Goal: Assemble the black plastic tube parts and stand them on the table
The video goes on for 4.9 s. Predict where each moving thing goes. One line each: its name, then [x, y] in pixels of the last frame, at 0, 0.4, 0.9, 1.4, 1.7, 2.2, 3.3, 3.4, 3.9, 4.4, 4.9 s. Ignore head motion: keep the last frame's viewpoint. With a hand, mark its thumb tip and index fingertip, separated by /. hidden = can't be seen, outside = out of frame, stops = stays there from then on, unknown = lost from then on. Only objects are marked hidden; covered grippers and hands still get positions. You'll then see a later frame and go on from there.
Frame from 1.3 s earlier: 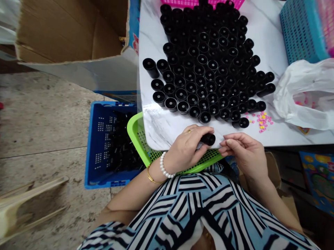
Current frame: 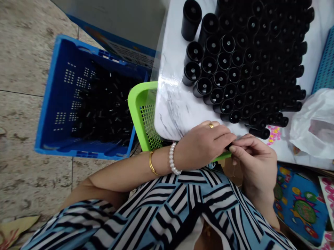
black plastic tube: [230, 146] [231, 145] [230, 147] [229, 145] [220, 160] hidden [241, 144] [242, 145] [245, 146] [234, 160] [237, 151]
left hand: [233, 148]/[233, 139] [231, 146]/[231, 140] [229, 147]/[232, 141] [225, 149]/[231, 143] [232, 179]/[232, 153] [262, 146]/[273, 133] [240, 149]/[238, 138] [243, 149]/[238, 139] [244, 145]/[239, 141] [232, 163]/[232, 156] [235, 142]/[229, 138]
right hand: [229, 148]/[234, 145] [232, 145]/[238, 140] [234, 147]/[238, 143] [229, 144]/[235, 146] [277, 154]/[276, 152] [260, 145]/[263, 136] [255, 153]/[256, 152] [253, 151]/[254, 149] [248, 142]/[252, 141] [266, 150]/[266, 147] [254, 152]/[266, 143]

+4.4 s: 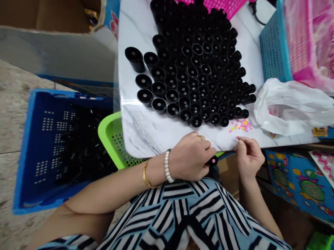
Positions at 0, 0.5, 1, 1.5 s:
black plastic tube: [212, 161] [209, 152] [206, 142] [209, 145]
thin metal pin tool: hidden [236, 149] [219, 148] [221, 152]
left hand: [210, 164]/[209, 157] [202, 145]/[196, 143] [205, 147]/[207, 146] [210, 147]/[207, 141]
right hand: [237, 143]/[237, 140] [233, 148]/[238, 137] [220, 159]/[219, 152] [214, 150]/[211, 143]

